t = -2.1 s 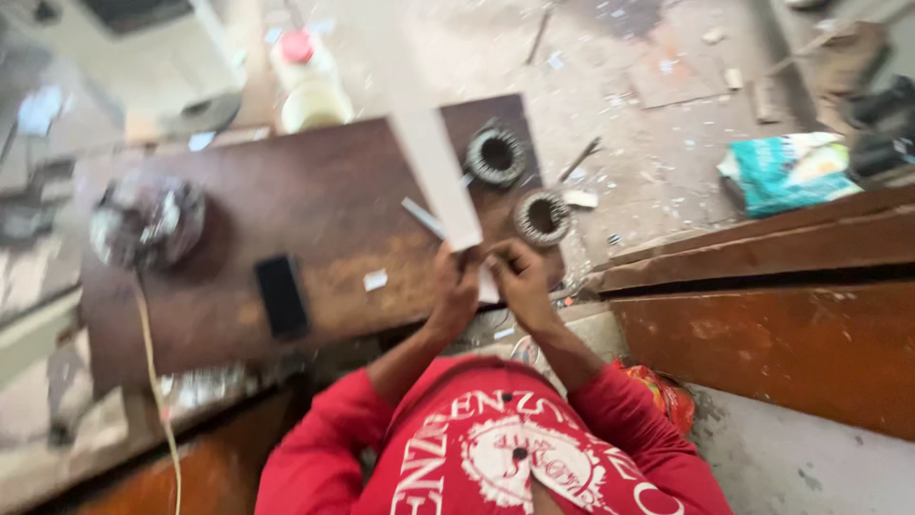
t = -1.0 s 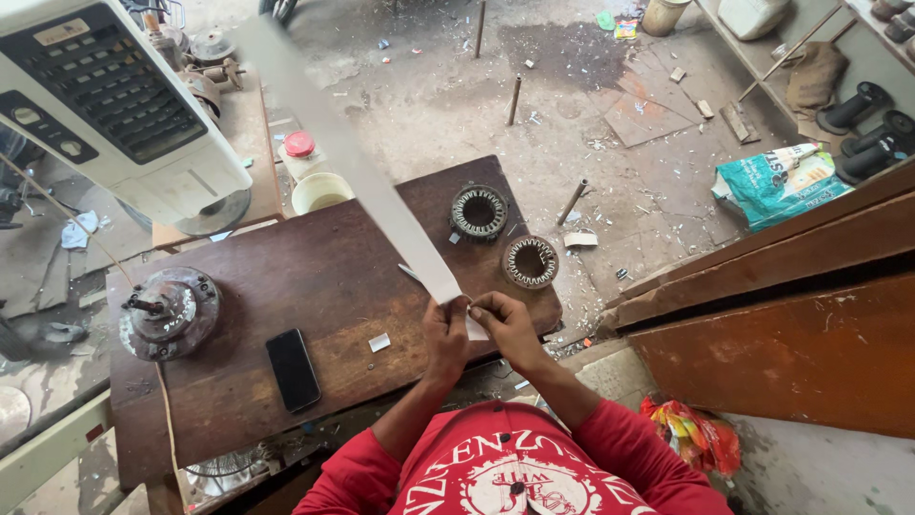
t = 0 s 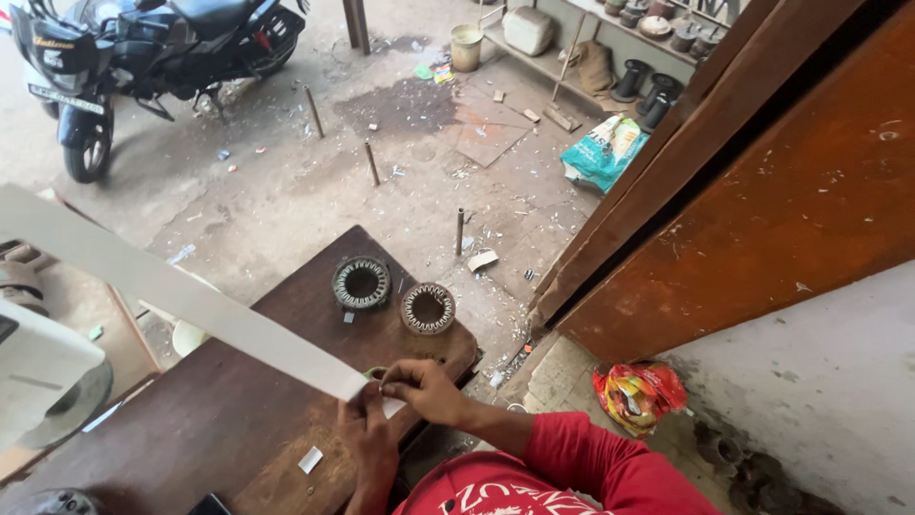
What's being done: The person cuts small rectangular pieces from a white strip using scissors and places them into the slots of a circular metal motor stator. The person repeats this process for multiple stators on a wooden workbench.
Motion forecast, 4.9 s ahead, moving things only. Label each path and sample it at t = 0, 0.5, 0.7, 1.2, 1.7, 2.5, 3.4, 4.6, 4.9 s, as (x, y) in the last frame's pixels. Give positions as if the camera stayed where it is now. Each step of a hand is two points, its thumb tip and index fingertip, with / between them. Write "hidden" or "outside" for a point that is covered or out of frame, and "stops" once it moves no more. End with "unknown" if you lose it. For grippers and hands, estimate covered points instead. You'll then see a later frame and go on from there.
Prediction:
long white strip: (193, 303) (184, 287) (178, 300) (164, 271) (232, 292) (269, 312) (307, 322) (439, 406) (414, 391)
left hand: (372, 388)/(374, 380) (368, 384)/(372, 378) (368, 382)/(372, 379) (374, 380)/(375, 378) (377, 378)/(376, 376) (373, 377)/(374, 376) (369, 380)/(358, 363) (387, 430)/(387, 425) (377, 443)/(378, 439)
right hand: (382, 389)/(380, 385) (383, 386)/(381, 382) (383, 381)/(382, 377) (386, 379)/(382, 377) (390, 378)/(389, 378) (389, 381)/(385, 380) (391, 397)/(393, 397) (392, 430)/(392, 423) (411, 387)/(417, 380)

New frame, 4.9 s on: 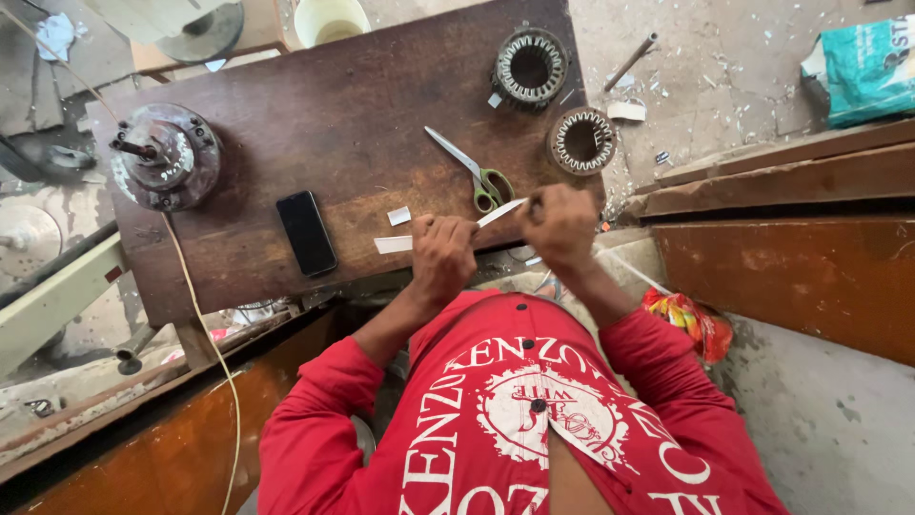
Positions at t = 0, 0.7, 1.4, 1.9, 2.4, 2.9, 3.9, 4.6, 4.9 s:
long white strip: (532, 207) (534, 236) (525, 242) (515, 252) (576, 236) (566, 203) (602, 222) (449, 194) (387, 178)
left hand: (471, 231)/(475, 228) (444, 254)/(446, 243) (452, 238)/(443, 233) (359, 220)/(353, 224) (494, 250)/(495, 238) (491, 240)/(501, 224) (335, 250)/(330, 256) (403, 277)/(402, 270) (360, 281)/(362, 282)
right hand: (527, 202)/(537, 199) (510, 261)/(508, 237) (497, 252)/(490, 240) (532, 259)/(528, 252) (529, 252)/(514, 234) (518, 236)/(515, 213) (555, 221)/(540, 215) (460, 196)/(461, 194) (619, 13)/(617, 15)

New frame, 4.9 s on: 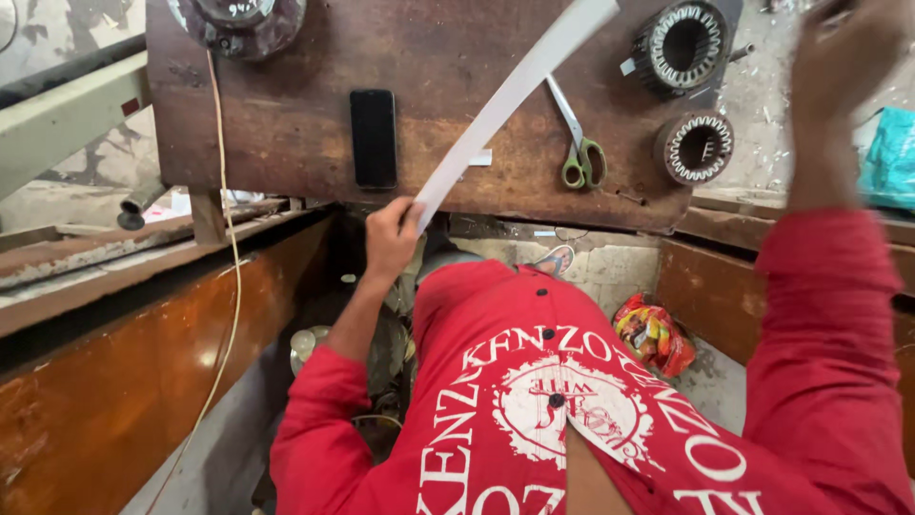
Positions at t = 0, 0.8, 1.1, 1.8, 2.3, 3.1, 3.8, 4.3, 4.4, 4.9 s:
long white strip: (503, 103) (501, 102) (506, 109) (488, 119) (485, 129) (483, 137) (474, 153) (470, 159) (476, 147) (508, 102)
green-handled scissors: (578, 137) (578, 137) (578, 137) (581, 123) (525, 237) (457, 250) (459, 253) (450, 255) (455, 248) (524, 129)
small creased white piece: (482, 157) (478, 191) (438, 232) (426, 231) (424, 228) (427, 232) (430, 235) (428, 242) (432, 236) (489, 160)
left hand: (421, 204)/(420, 205) (400, 224)/(408, 222) (419, 234)/(419, 231) (423, 231)/(421, 226) (420, 228)/(423, 226) (421, 231)/(423, 229) (424, 235)/(426, 234) (420, 236)/(421, 235) (426, 236)/(428, 235) (431, 170)/(426, 176)
right hand: (838, 8)/(832, 10) (487, 194)/(483, 185) (440, 225)/(436, 217) (582, 158)/(596, 117) (530, 279)/(512, 245) (463, 281)/(450, 254) (463, 287)/(450, 256) (450, 282)/(432, 244) (452, 280)/(438, 243) (509, 177)/(515, 142)

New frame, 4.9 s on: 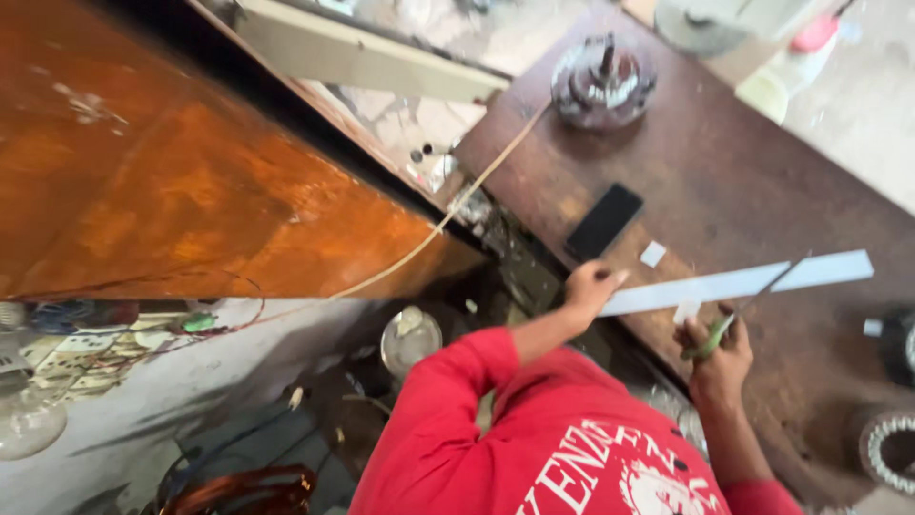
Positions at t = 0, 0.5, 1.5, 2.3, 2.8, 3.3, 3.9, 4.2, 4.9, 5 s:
long white strip: (736, 283) (750, 299) (737, 280) (731, 287) (711, 286) (704, 290) (724, 284) (733, 285) (734, 296) (734, 298)
green-handled scissors: (736, 312) (658, 317) (645, 372) (615, 339) (615, 341) (615, 336) (691, 310) (650, 296) (631, 347) (631, 346)
small creased white piece: (688, 309) (621, 333) (588, 298) (594, 308) (595, 309) (595, 315) (653, 314) (624, 306) (607, 309) (606, 310)
left hand: (629, 279)/(618, 280) (605, 314)/(608, 308) (585, 295)/(587, 292) (589, 304)/(591, 302) (590, 306)/(591, 304) (590, 315)/(591, 313) (605, 309)/(605, 307) (607, 311)/(610, 308) (600, 307)/(601, 305) (599, 308)/(601, 306)
right hand: (694, 334)/(718, 315) (632, 337)/(642, 312) (638, 404)/(634, 380) (602, 366)/(599, 340) (601, 366)/(598, 340) (598, 362)/(597, 336) (656, 325)/(676, 302) (623, 313)/(639, 289) (617, 371)/(615, 346) (615, 368)/(614, 342)

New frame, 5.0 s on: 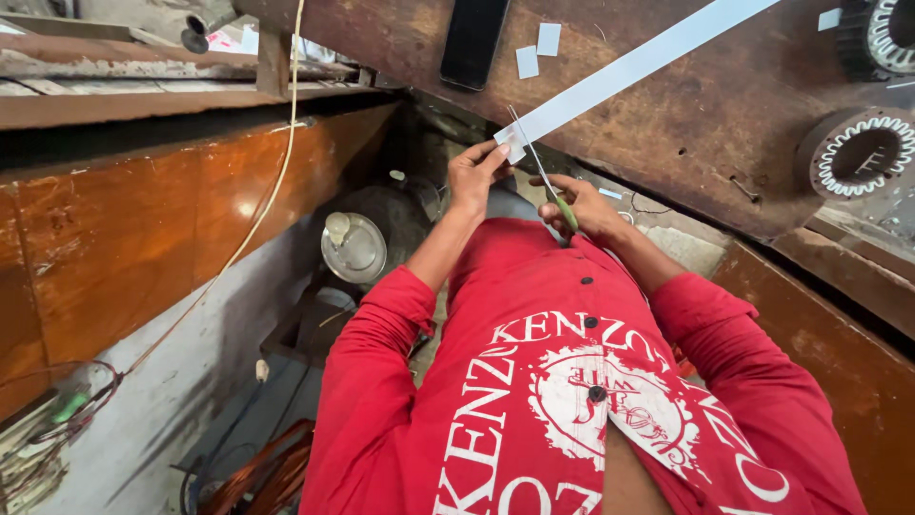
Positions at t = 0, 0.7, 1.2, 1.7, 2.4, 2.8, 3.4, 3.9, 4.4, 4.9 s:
long white strip: (640, 63) (630, 66) (647, 59) (636, 49) (616, 74) (603, 83) (602, 88) (605, 91) (608, 93) (678, 52)
green-handled scissors: (546, 182) (541, 185) (555, 172) (598, 109) (594, 158) (574, 199) (565, 184) (558, 184) (552, 180) (678, 87)
small creased white piece: (512, 146) (512, 149) (526, 162) (562, 125) (528, 137) (529, 135) (527, 139) (527, 143) (525, 150) (553, 13)
left hand: (503, 148)/(505, 142) (504, 151)/(505, 146) (519, 160)/(519, 158) (521, 132)/(519, 135) (520, 135)/(522, 130) (523, 136)/(526, 130) (519, 139)/(522, 132) (521, 141)/(523, 136) (521, 151)/(521, 145) (537, 56)/(522, 51)
right hand: (539, 214)/(532, 180) (539, 223)/(532, 190) (537, 197)/(539, 159) (568, 142)/(586, 103) (569, 205)/(591, 157) (574, 232)/(566, 203) (557, 215)/(551, 182) (553, 217)/(546, 184) (551, 215)/(543, 181) (660, 134)/(718, 78)

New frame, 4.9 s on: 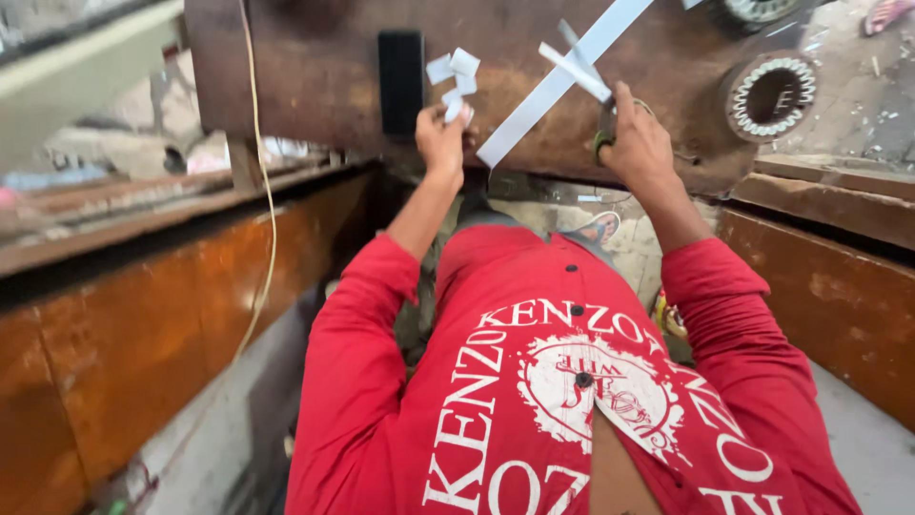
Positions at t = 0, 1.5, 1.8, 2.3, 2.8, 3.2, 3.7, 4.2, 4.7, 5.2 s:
green-handled scissors: (602, 94) (638, 107) stops
dark metal motor stator: (761, 7) (603, 131) (605, 111) (569, 111) (564, 112) (563, 117) (565, 115) (567, 116) (513, 160) (409, 208)
small white rectangular piece: (466, 83) (466, 83) (466, 83) (466, 83) (466, 83) (466, 83) (466, 83) (466, 83) (466, 83) (497, 80)
small white rectangular piece: (455, 112) (622, 175) (613, 153) (579, 139) (579, 136) (578, 142) hidden hidden hidden hidden
left hand: (464, 106)/(452, 105) (610, 105)/(599, 133) (588, 91)/(592, 108) (553, 73)/(560, 95) (552, 75)/(560, 96) (550, 76)/(559, 98) (556, 81)/(561, 103) (567, 89)/(567, 96) (495, 141)/(500, 167) (387, 203)/(405, 218)
right hand: (589, 140)/(621, 80) (626, 189)/(637, 184) (614, 170)/(623, 168) (580, 153)/(587, 150) (575, 141)/(582, 143) (580, 151)/(588, 136) (580, 134)/(612, 90) (575, 131)/(606, 89) (587, 115)/(584, 91) (490, 101)/(492, 94)

